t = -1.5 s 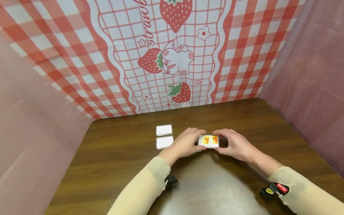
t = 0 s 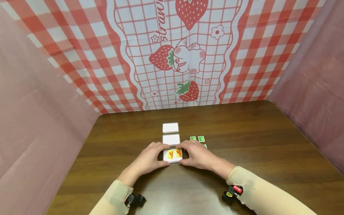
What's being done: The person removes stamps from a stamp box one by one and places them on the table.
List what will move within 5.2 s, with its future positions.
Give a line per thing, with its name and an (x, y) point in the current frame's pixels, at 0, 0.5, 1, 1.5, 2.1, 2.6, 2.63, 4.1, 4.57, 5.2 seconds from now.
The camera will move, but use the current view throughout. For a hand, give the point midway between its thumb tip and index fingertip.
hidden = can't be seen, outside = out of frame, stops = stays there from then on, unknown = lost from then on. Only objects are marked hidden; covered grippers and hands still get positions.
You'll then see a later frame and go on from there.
clear plastic box lid: (173, 155) (173, 154) (173, 154) (173, 154) (173, 154) (175, 153) (177, 152) (223, 139) stops
right hand: (181, 154) (181, 153) (181, 154) (181, 154) (180, 154) (183, 151) (184, 151) (230, 139) (232, 140) (230, 138)

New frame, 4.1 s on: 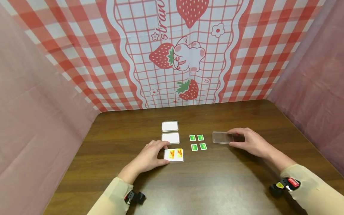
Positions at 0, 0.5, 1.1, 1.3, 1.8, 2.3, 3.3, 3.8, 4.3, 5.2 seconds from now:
orange and yellow stamp: (180, 153) (180, 153) (180, 153) (180, 153) (180, 153) (180, 153) (180, 153) (179, 152) (179, 151) (189, 130)
right hand: (230, 138) (231, 139) (229, 137) (221, 136) (198, 141) (186, 147) (184, 151) (184, 150) (184, 148) (195, 128)

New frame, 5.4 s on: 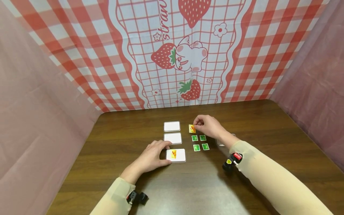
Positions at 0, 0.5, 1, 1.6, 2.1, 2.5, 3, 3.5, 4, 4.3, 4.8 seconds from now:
right hand: (197, 126) (197, 125) (197, 126) (196, 125) (190, 134) (183, 143) (178, 150) (179, 152) (179, 152) (179, 151) (180, 149)

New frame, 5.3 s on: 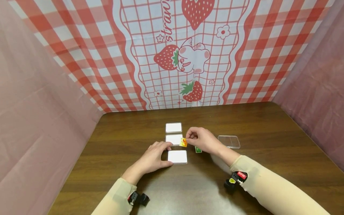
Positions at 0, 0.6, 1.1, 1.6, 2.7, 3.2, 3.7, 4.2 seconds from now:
orange and yellow stamp: (183, 142) (201, 129) stops
right hand: (190, 139) (206, 127) (208, 126) (208, 126) (213, 129) (221, 135) (230, 140) (231, 141)

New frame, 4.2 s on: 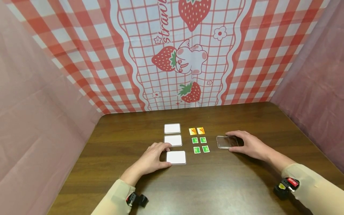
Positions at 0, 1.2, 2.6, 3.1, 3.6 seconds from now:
clear plastic box lid: (227, 142) (211, 142) (177, 155) (176, 156) hidden
right hand: (229, 141) (214, 141) (181, 154) (179, 157) unknown

